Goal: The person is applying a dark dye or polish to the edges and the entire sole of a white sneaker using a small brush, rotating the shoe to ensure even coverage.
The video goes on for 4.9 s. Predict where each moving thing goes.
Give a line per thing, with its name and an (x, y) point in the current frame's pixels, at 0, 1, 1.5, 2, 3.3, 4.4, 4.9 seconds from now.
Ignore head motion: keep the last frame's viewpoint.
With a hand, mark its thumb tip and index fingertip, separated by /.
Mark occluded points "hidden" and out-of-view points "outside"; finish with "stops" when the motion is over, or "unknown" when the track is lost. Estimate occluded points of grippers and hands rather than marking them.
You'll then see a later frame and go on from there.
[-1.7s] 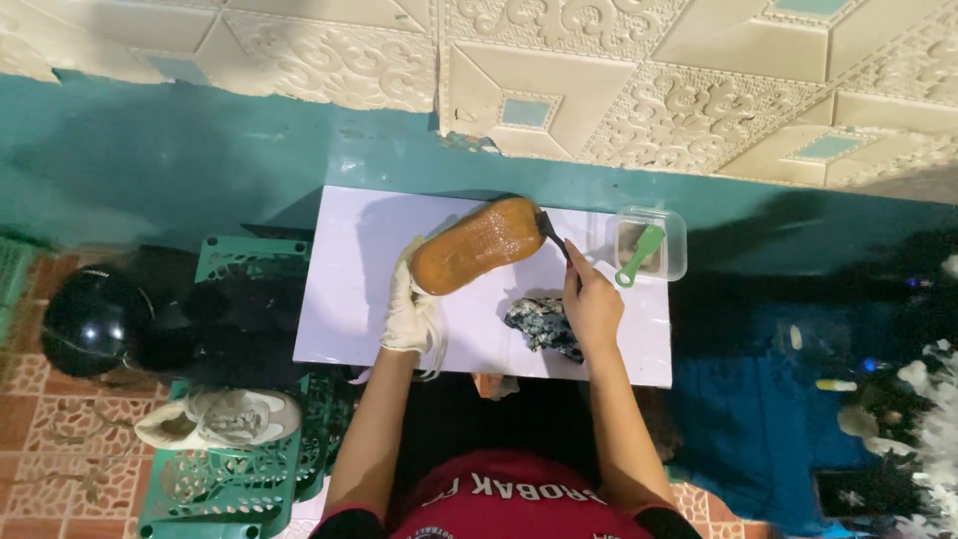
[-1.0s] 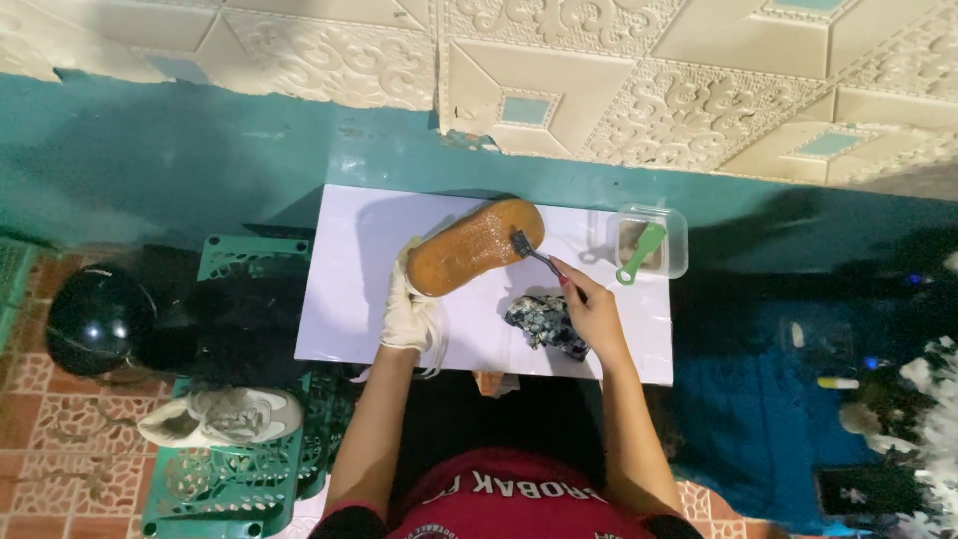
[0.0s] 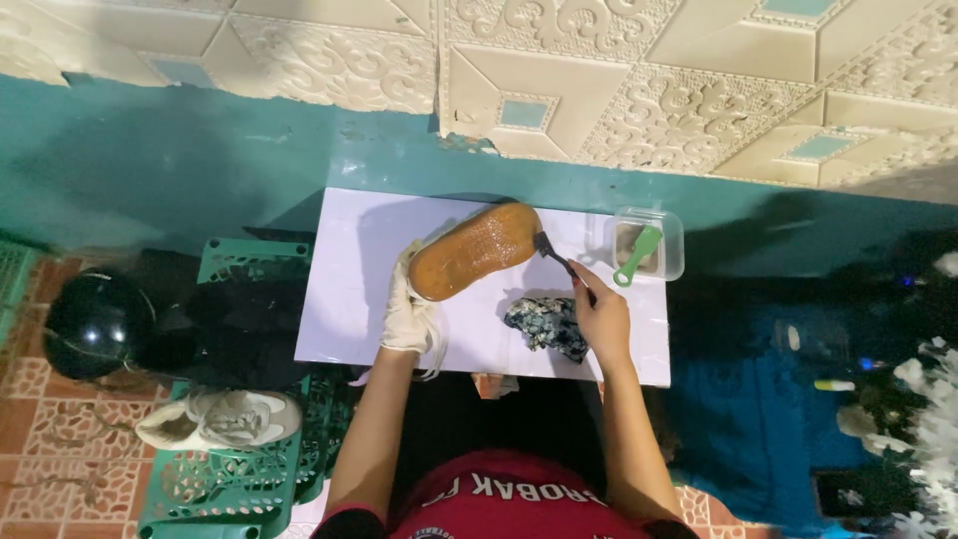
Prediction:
small black brush: (563, 264) (548, 260) (541, 251) (565, 240) (566, 250) (567, 248) (554, 265)
left hand: (410, 244)/(422, 231) (413, 257)/(418, 250) (419, 263)/(424, 256) (417, 265)/(422, 257) (417, 262)/(422, 255) (413, 253)/(419, 244) (409, 244)/(417, 238)
right hand: (575, 287)/(564, 264) (560, 278)/(551, 256) (563, 266)/(555, 242) (578, 264)/(570, 241) (580, 270)/(570, 247) (577, 273)/(569, 250) (568, 297)/(560, 268)

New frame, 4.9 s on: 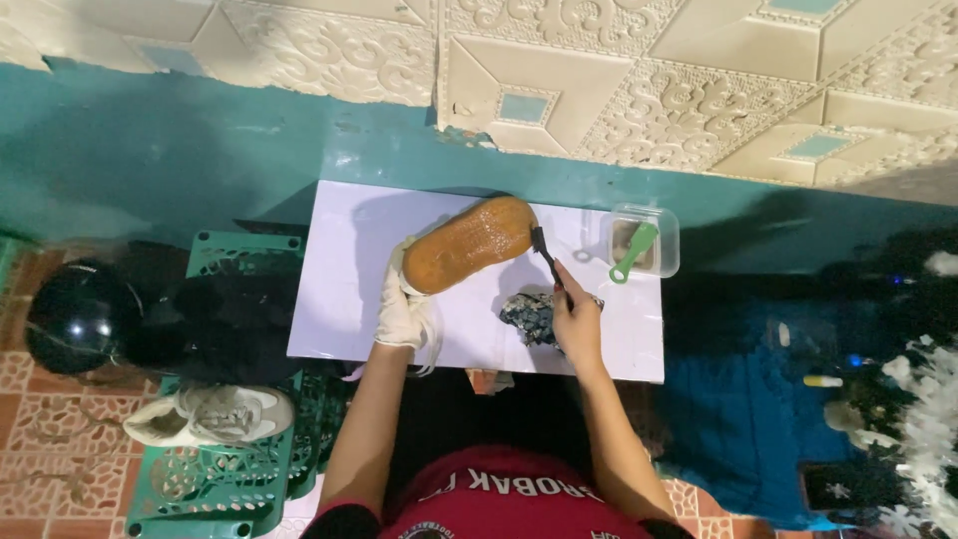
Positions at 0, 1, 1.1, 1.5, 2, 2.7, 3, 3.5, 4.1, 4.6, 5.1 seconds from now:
white sneaker with brown gum sole: (467, 247) (456, 238) (455, 237) (465, 237) (477, 244) (481, 245) (483, 245) (487, 244) (486, 247) (480, 248) (479, 242)
small black brush: (549, 262) (496, 264) (477, 267) (590, 246) (627, 259) stops
green plastic scrub brush: (635, 250) (635, 250) (635, 250) (635, 250) (635, 250) (667, 248) (689, 244) (698, 243) (671, 249) (557, 262) (458, 283)
left hand: (403, 241)/(412, 234) (385, 248)/(398, 237) (383, 250)/(397, 239) (401, 247)/(410, 238) (429, 250)/(430, 240) (463, 253)/(444, 238) (482, 254)/(459, 242) (490, 258)/(467, 244) (492, 261)/(470, 246) (460, 266)/(456, 258) (450, 261)/(458, 258)
right hand: (564, 295)/(556, 265) (510, 302)/(502, 269) (496, 306)/(485, 274) (589, 282)/(594, 261) (648, 273)/(640, 260) (667, 282)/(650, 291) (679, 286)/(662, 297) (689, 285)/(670, 288) (681, 283)/(668, 284) (570, 308)/(565, 308) (495, 298)/(492, 318)

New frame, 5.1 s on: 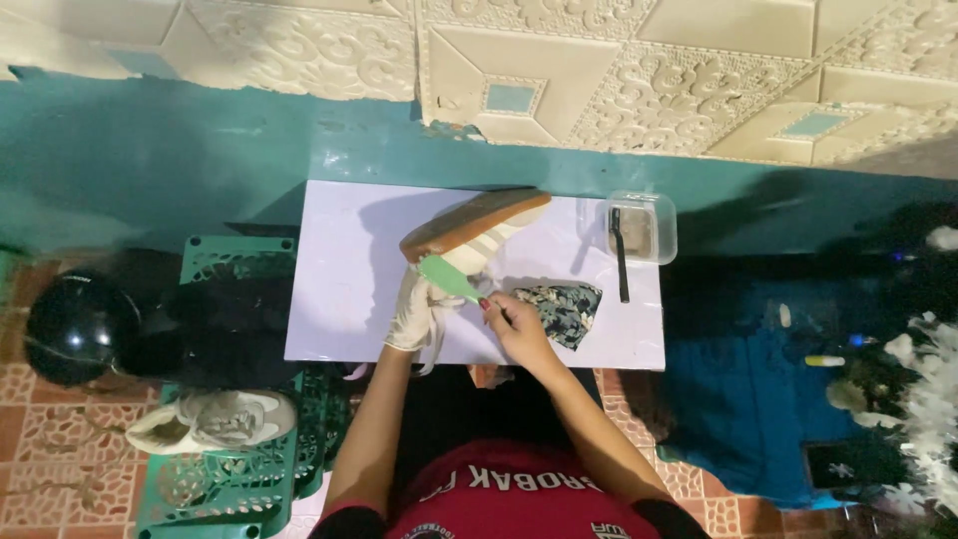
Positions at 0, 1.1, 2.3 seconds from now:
green plastic scrub brush: (452, 280) (451, 264) (509, 242)
left hand: (443, 257)/(451, 254) (434, 270)/(439, 258) (431, 251)/(429, 241)
right hand: (490, 293)/(488, 314) (491, 284)/(484, 306) (547, 264)/(536, 281)

